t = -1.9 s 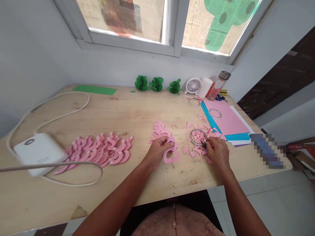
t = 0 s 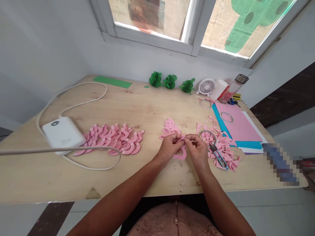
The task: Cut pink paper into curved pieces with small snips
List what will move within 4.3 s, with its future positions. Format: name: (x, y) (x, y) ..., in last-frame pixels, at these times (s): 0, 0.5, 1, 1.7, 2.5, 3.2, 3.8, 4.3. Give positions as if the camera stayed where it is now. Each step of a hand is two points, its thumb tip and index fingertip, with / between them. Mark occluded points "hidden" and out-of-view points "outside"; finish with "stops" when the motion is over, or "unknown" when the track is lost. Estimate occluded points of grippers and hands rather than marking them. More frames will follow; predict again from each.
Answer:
small blue and silver snips: (218, 156) (218, 156) (218, 156) (218, 156) (218, 156) (218, 156) (212, 147) (211, 147)
right hand: (186, 140)/(185, 140) (187, 140)/(185, 140) (187, 139)/(186, 138) (187, 140)/(185, 140) (191, 142)/(188, 139) (192, 140)/(190, 139) (215, 144)/(214, 143) (214, 146)/(214, 146)

